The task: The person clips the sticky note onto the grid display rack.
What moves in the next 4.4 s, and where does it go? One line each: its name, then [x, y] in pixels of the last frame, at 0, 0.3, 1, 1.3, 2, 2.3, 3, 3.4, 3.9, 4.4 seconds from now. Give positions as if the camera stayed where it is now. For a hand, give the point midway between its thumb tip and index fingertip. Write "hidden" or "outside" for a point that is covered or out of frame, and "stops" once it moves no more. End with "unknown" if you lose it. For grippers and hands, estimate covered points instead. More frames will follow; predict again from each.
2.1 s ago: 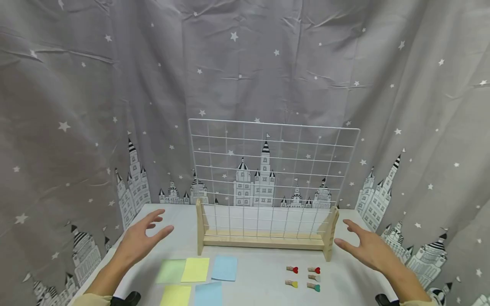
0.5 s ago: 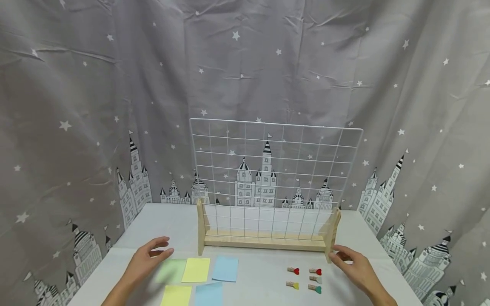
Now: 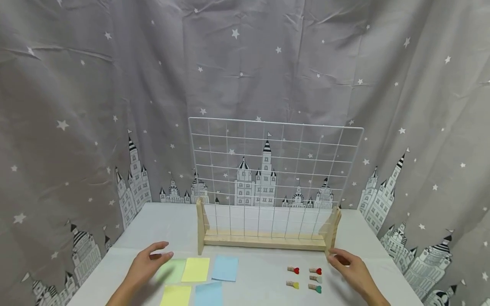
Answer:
left hand: [162, 246] [163, 248] [159, 257] [158, 259] [158, 259] [159, 259] [158, 260] [158, 257] [157, 254] [157, 253]
right hand: [318, 252] [316, 255] [313, 262] [311, 266] [309, 268] [310, 268] [310, 269] [311, 267] [313, 267] [316, 264]

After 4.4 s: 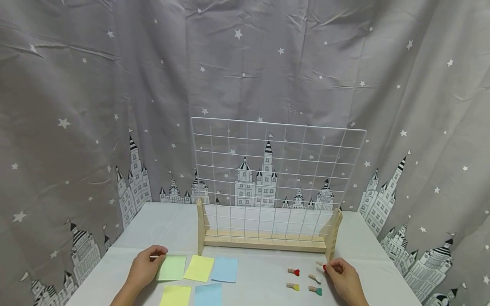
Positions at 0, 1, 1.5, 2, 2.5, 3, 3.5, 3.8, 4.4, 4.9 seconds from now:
green sticky note: [172, 268] [171, 265] [172, 261] [174, 256] [179, 252] [183, 250] [188, 247] [189, 247] [190, 246] [192, 245]
red heart clothespin: [322, 265] [322, 259] [319, 254] [317, 249] [317, 244] [314, 242] [306, 237] [303, 236] [301, 233] [300, 231]
left hand: [156, 253] [156, 251] [157, 247] [159, 243] [163, 239] [168, 235] [173, 232] [174, 233] [177, 231] [180, 228]
right hand: [317, 265] [315, 257] [313, 251] [311, 248] [310, 242] [306, 239] [296, 233] [294, 232] [293, 228] [289, 228]

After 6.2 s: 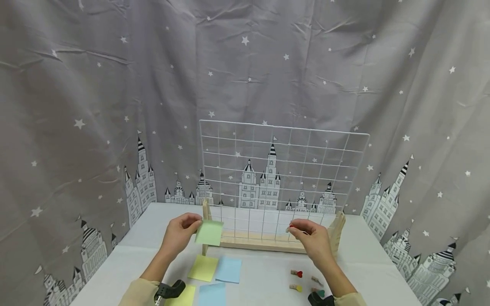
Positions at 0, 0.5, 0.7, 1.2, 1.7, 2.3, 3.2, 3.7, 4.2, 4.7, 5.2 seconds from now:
green sticky note: [210, 233] [212, 228] [213, 226] [218, 222] [220, 217] [221, 216] [223, 211] [223, 208] stops
red heart clothespin: [289, 229] [282, 224] [277, 223] [266, 218] [255, 212] [244, 207] [234, 200] [230, 197] [229, 195] stops
left hand: [193, 219] [194, 215] [196, 213] [201, 208] [203, 206] [204, 204] [205, 200] [206, 197] stops
right hand: [280, 226] [273, 222] [268, 220] [257, 215] [245, 210] [235, 203] [225, 197] [220, 193] stops

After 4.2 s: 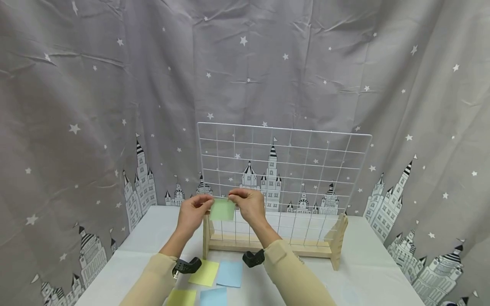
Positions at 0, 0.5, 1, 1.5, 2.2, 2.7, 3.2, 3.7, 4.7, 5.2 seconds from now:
left hand: [205, 200] [206, 198] [206, 198] [206, 198] [204, 198] [204, 198] [203, 197] [201, 197] [201, 200] [196, 205]

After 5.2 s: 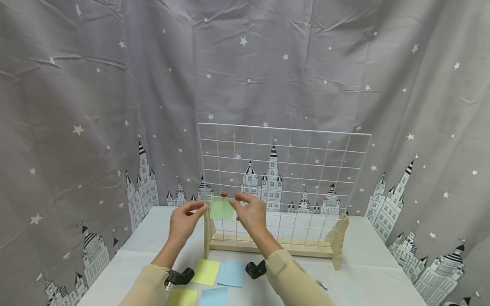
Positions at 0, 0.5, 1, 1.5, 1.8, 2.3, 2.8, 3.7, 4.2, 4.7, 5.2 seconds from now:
left hand: [197, 205] [192, 210] [192, 215] [191, 221] [191, 227] [191, 230] [191, 233] [189, 239] [187, 248] [183, 255] [178, 261]
right hand: [223, 197] [235, 203] [245, 210] [261, 220] [268, 225] [280, 230] [292, 236] [302, 243] [309, 252] [309, 258] [314, 263]

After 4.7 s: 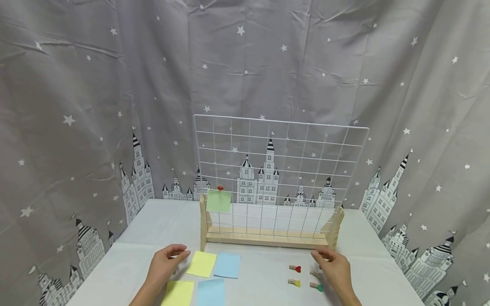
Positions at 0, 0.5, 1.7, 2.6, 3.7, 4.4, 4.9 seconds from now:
yellow sticky note: [178, 295] [178, 295] [178, 295] [177, 295] [178, 291] [180, 284] [180, 282]
left hand: [179, 249] [175, 254] [170, 272] [170, 280] [169, 274] [169, 268] [169, 266]
right hand: [304, 250] [309, 255] [309, 269] [309, 273] [309, 275] [311, 271] [315, 268]

